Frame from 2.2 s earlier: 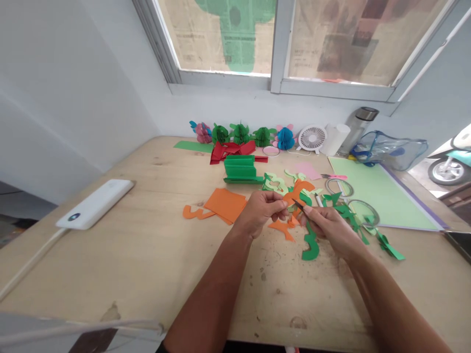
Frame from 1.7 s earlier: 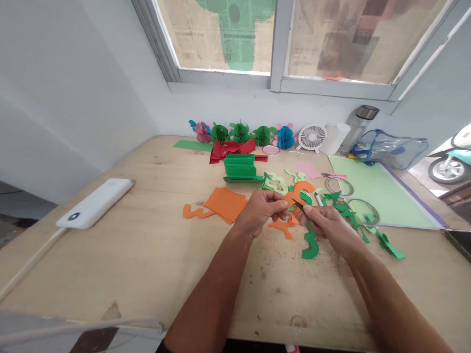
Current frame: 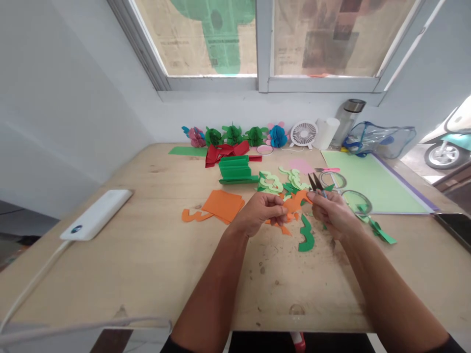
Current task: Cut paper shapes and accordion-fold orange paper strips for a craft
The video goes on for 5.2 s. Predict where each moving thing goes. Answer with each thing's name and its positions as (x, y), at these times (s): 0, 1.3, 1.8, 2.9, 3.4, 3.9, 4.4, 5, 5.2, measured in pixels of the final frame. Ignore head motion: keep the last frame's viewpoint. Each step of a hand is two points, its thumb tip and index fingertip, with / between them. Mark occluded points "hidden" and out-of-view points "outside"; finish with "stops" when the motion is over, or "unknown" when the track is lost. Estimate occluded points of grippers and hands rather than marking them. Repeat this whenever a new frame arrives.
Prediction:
small thread snips: (318, 186) (326, 184) (318, 187) (317, 187) (292, 202) stops
wavy orange paper cutout: (296, 201) (297, 196) (293, 202) (285, 183) (281, 176) stops
left hand: (291, 211)/(284, 215) (289, 198)/(284, 203) (287, 202)/(282, 206) (278, 192)/(276, 196) (277, 186)/(275, 191) (283, 188)/(279, 192) stops
right hand: (306, 194)/(321, 204) (310, 191)/(317, 197) (303, 196)/(313, 204) (320, 185)/(307, 194) (289, 201)/(287, 216) (291, 201)/(286, 216) (292, 200)/(289, 214) stops

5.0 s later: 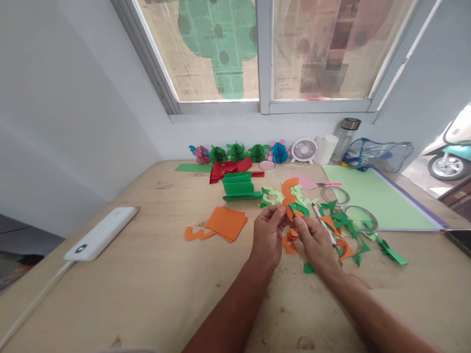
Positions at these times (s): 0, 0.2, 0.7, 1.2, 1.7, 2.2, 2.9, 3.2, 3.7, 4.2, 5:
small thread snips: (295, 217) (295, 217) (294, 217) (294, 217) (295, 216) (296, 217) (295, 217) (302, 215) (326, 200) (327, 201) (290, 216)
wavy orange paper cutout: (288, 193) (287, 193) (286, 193) (287, 193) (287, 192) (287, 192) (286, 192) (287, 194) (302, 215) (301, 210) (289, 202)
left hand: (289, 207)/(284, 210) (288, 208)/(283, 210) (288, 208)/(284, 210) (288, 209)/(283, 211) (288, 209)/(283, 210) (288, 209)/(283, 210) (287, 209)/(282, 210) (285, 208)/(281, 210) (296, 222)/(292, 222) (294, 218)/(290, 220) (281, 211)/(275, 212)
right hand: (295, 218)/(294, 233) (295, 218)/(294, 234) (294, 218)/(295, 235) (295, 218)/(296, 235) (295, 218)/(296, 235) (295, 218)/(296, 235) (294, 217)/(297, 236) (303, 214)/(304, 230) (313, 206)/(324, 219) (319, 202)/(317, 209) (290, 217)/(290, 235)

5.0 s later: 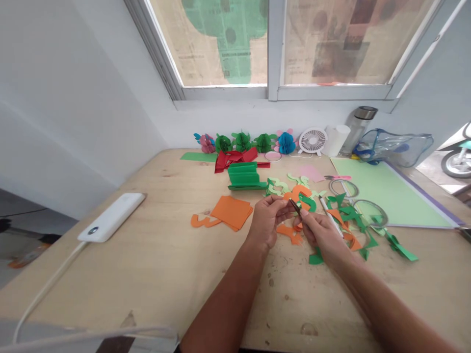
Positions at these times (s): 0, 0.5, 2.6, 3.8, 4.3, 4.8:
small thread snips: (297, 208) (297, 207) hidden (326, 199) (328, 199) (331, 197)
wavy orange paper cutout: (297, 193) (299, 192) (307, 208) (302, 207) (301, 206) (303, 203)
left hand: (289, 202)/(282, 203) (290, 203)/(283, 204) (297, 212)/(290, 213) (302, 209)/(299, 211) (301, 208)/(294, 210) (298, 212)/(295, 215)

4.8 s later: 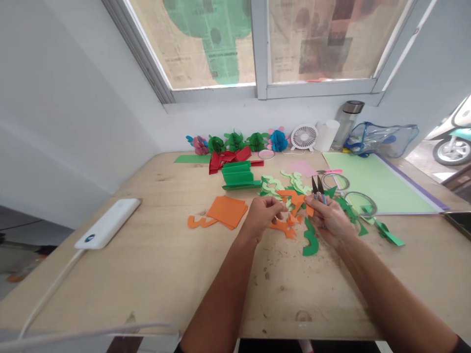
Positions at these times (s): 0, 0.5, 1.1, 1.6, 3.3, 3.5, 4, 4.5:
small thread snips: (319, 190) (309, 199) (308, 201) (307, 202) (335, 188) (339, 187) (352, 184) (373, 176)
wavy orange paper cutout: (294, 198) (283, 193) (216, 214) hidden (198, 239) stops
left hand: (289, 207)/(287, 210) (291, 199)/(288, 204) (218, 217)/(213, 221) (214, 225)/(213, 232) (247, 191)/(251, 189) (262, 195)/(264, 190) (294, 213)/(299, 200) (287, 236)/(287, 228)
right hand: (303, 198)/(313, 204) (293, 204)/(306, 215) unknown

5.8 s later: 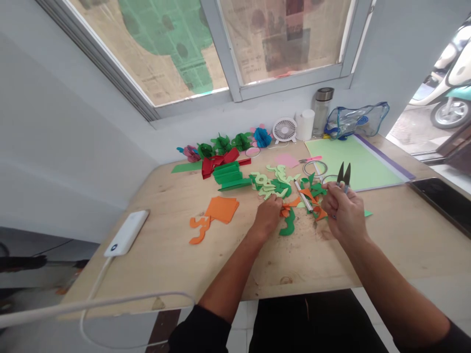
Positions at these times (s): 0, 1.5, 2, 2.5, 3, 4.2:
small thread snips: (344, 178) (361, 183) (358, 184) (358, 180) (371, 179) (349, 185)
left hand: (278, 208)/(282, 209) (282, 216)/(285, 209) (286, 205)/(291, 206) (292, 187)/(293, 186) (315, 186)/(316, 188) (281, 211)/(283, 208)
right hand: (328, 183)/(326, 189) (345, 187)/(343, 192) (342, 188)/(342, 194) (345, 185)/(343, 191) (354, 182)/(351, 188) (335, 190)/(334, 195)

